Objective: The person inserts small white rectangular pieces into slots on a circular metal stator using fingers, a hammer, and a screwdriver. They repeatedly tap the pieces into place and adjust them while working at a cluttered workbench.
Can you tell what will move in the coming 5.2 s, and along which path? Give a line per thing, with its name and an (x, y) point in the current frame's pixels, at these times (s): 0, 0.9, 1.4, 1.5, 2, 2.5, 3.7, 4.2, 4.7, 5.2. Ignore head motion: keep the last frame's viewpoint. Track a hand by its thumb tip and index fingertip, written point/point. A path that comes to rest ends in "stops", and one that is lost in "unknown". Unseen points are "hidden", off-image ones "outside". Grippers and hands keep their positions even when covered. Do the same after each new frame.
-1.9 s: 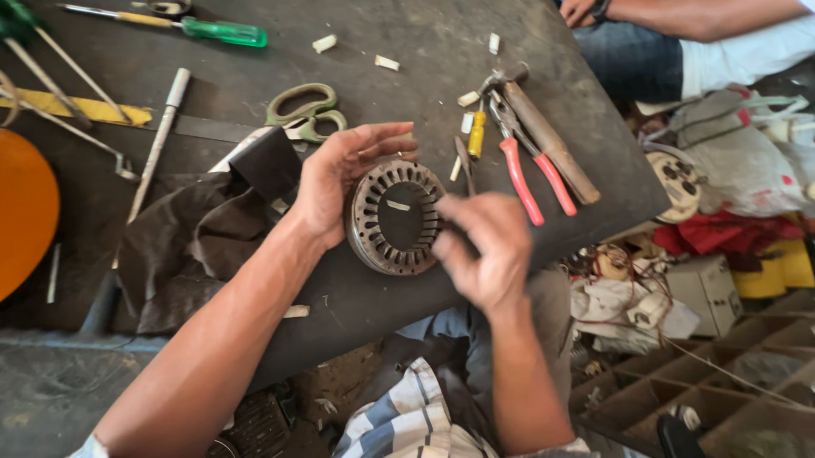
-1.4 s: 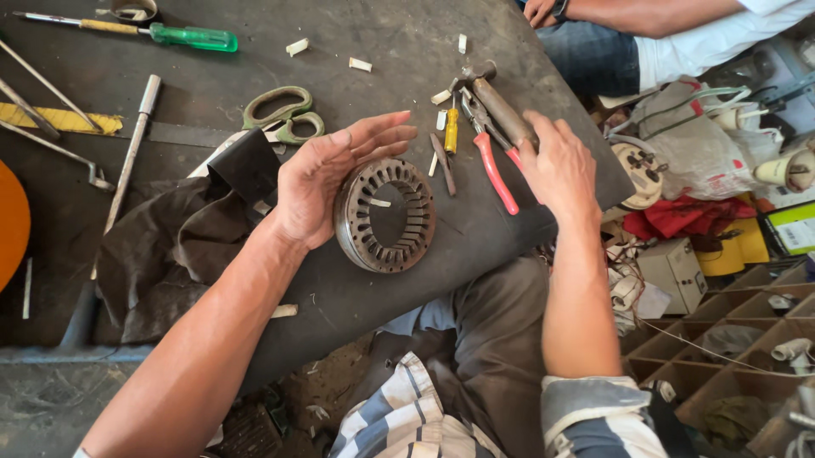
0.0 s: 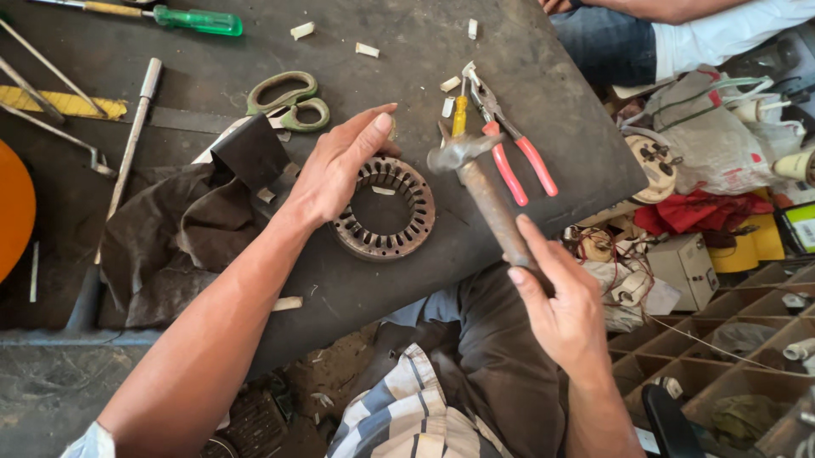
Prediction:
wooden-handled hammer: (494, 214) (473, 199) (455, 203) (458, 194) (447, 208) (445, 206) (448, 207) (449, 196) (445, 189) (434, 195)
left hand: (383, 120)/(391, 105) (371, 111)/(388, 113) (359, 111)/(386, 112) (357, 110)/(384, 114) (357, 110)/(384, 113) (362, 109)/(388, 115) (362, 110)/(391, 120) (354, 97)/(388, 106) (340, 89)/(377, 93) (336, 88)/(374, 91)
right hand: (516, 270)/(526, 221) (496, 249)/(498, 196) (475, 249)/(474, 197) (475, 246)/(478, 193) (462, 251)/(462, 201) (459, 252)/(463, 201) (464, 252)/(466, 201) (473, 242)/(471, 189) (471, 240)/(469, 184) (462, 244)/(459, 188)

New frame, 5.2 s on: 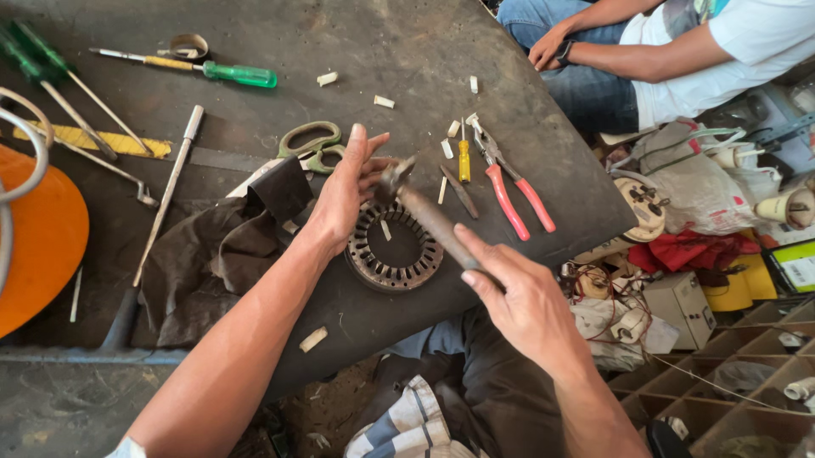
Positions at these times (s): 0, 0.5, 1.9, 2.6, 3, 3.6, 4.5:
wooden-handled hammer: (442, 230) (444, 223) (426, 239) (434, 234) (433, 237) (427, 253) (438, 261)
left hand: (352, 133)/(383, 135) (350, 130)/(384, 133) (345, 137)/(381, 144) (342, 127)/(383, 138) (336, 125)/(381, 137) stops
right hand: (466, 277)/(463, 224) (463, 272)/(461, 221) (440, 285)/(440, 233) (458, 281)/(454, 229) (457, 285)/(452, 234) (458, 296)/(456, 244) (472, 317)/(466, 265)

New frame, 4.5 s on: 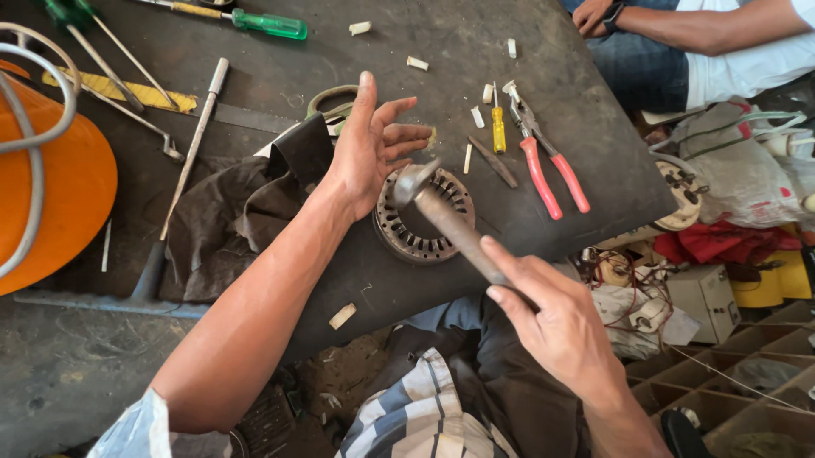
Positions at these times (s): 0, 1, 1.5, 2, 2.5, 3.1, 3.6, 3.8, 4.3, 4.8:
wooden-handled hammer: (461, 235) (493, 248) (512, 275) (495, 295) (470, 292) (473, 281) (499, 314) (510, 302) (544, 299) (548, 292)
left hand: (362, 80)/(412, 99) (437, 182)/(440, 129) (418, 174)/(468, 110) (438, 165)/(448, 113) (431, 166)/(445, 120) (431, 167)/(444, 122) (433, 167)/(441, 121) (430, 164)/(439, 123) stops
right hand: (491, 294)/(490, 240) (518, 302)/(520, 252) (526, 332)/(541, 284) (495, 342)/(514, 301) (484, 335)/(496, 294) (488, 336)/(499, 292) (503, 356)/(522, 319) (516, 356)/(535, 319) (530, 345)/(557, 307) (530, 333)/(557, 297)

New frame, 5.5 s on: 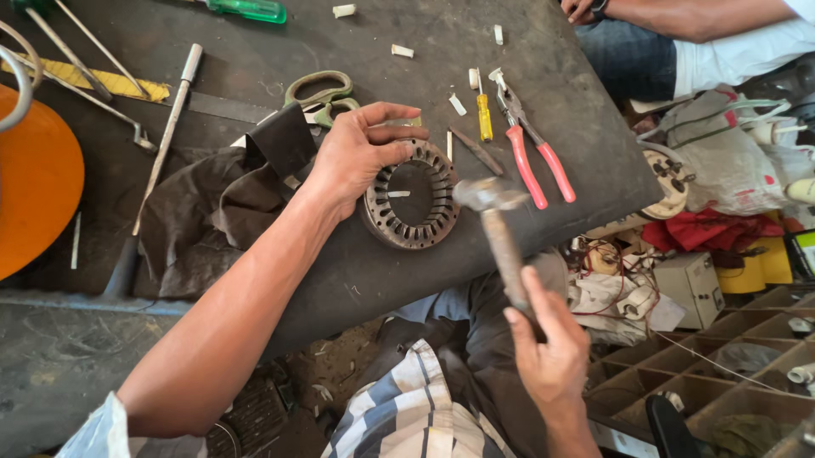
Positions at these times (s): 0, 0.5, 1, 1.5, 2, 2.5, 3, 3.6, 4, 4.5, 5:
round slotted metal stator: (411, 193) (413, 195) (414, 196) (424, 204) (432, 213) (444, 231) (430, 231) (432, 243) (426, 241) (417, 235) (411, 232)
wooden-handled hammer: (506, 254) (531, 249) (537, 247) (532, 259) (516, 269) (491, 284) (465, 312) (463, 305) (448, 298) (480, 286) (442, 293)
left hand: (408, 154)/(418, 116) (410, 154)/(420, 116) (408, 155)/(420, 117) (426, 153)/(438, 107) (427, 204)/(484, 149) (457, 260)/(519, 183) (444, 239)/(500, 164) (450, 249)/(478, 156) (442, 245)/(465, 145) (429, 227)/(443, 127) (422, 215)/(434, 117)
right hand: (512, 313)/(533, 272) (522, 304)/(548, 265) (520, 295)/(546, 254) (545, 303)/(548, 266) (515, 312)/(521, 275) (488, 330)/(498, 286) (471, 354)/(476, 305) (459, 353)/(484, 304) (445, 350)/(464, 300) (460, 341)/(486, 293) (439, 347)/(458, 295)

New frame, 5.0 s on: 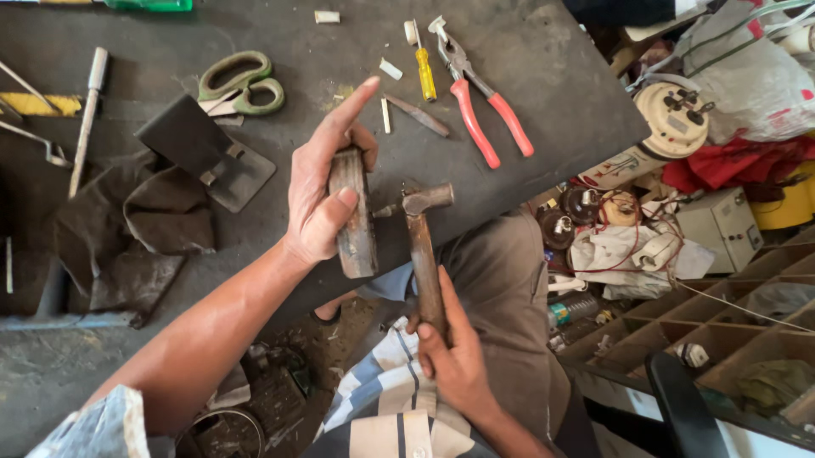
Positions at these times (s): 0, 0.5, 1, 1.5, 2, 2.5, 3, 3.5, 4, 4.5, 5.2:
round slotted metal stator: (353, 212) (349, 210) (344, 206) (367, 180) (379, 170) (381, 161) (383, 159) (379, 152) (381, 152) (386, 154) (391, 156)
wooden-handled hammer: (425, 268) (456, 270) (426, 285) (487, 257) (509, 249) (482, 273) (490, 277) (491, 229) (483, 179) (458, 190) (469, 204)
left hand: (351, 193)/(365, 85) (343, 190)/(353, 82) (342, 175)/(352, 78) (371, 129)/(362, 112) (388, 132)/(394, 97) (390, 109)/(409, 95) (391, 101)/(405, 81) (361, 77)/(377, 54) (305, 61)/(371, 57) (311, 67)/(365, 51) (314, 69)/(374, 48)
right hand: (426, 323)/(444, 268) (444, 334)/(469, 281) (432, 339)/(447, 284) (471, 309)/(500, 257) (503, 284)/(529, 240) (488, 301)/(507, 274) (479, 291)/(493, 264) (485, 259)/(489, 240) (461, 235)/(490, 178) (449, 235)/(483, 176) (451, 250)/(476, 198)

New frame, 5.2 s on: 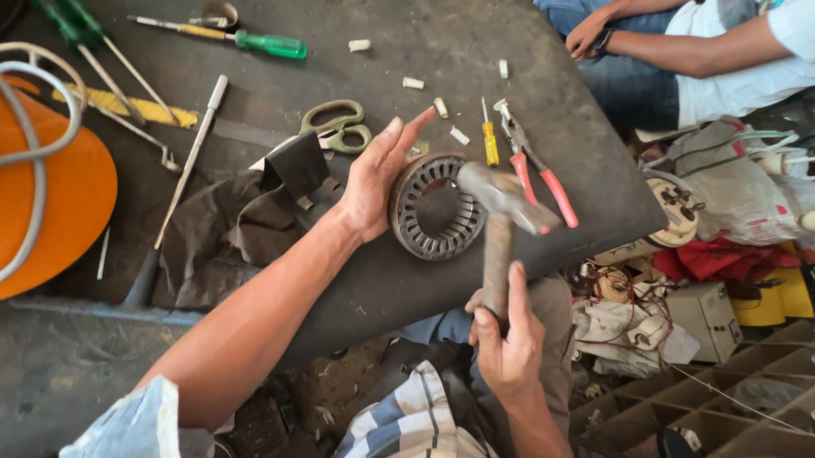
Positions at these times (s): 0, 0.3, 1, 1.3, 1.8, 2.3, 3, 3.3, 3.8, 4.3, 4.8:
wooden-handled hammer: (497, 261) (475, 255) (455, 264) (451, 272) (471, 285) (492, 314) (463, 307) (438, 299) (442, 311) (452, 329) (454, 313)
left hand: (392, 123)/(437, 112) (394, 121)/(439, 111) (391, 121)/(437, 111) (402, 129)/(444, 113) (438, 156)/(450, 116) (454, 173)/(455, 126) (451, 164)/(455, 133) (453, 168)/(461, 133) (453, 172)/(459, 125) (452, 172)/(458, 123) (447, 172)/(449, 122)
right hand: (475, 301)/(503, 256) (474, 306)/(499, 260) (466, 321)/(485, 277) (458, 322)/(476, 283) (474, 333)/(494, 291) (473, 339)/(500, 296) (466, 350)/(481, 307) (449, 347)/(451, 309) (457, 357)/(459, 316) (463, 364)/(468, 329) (465, 361)/(470, 321)

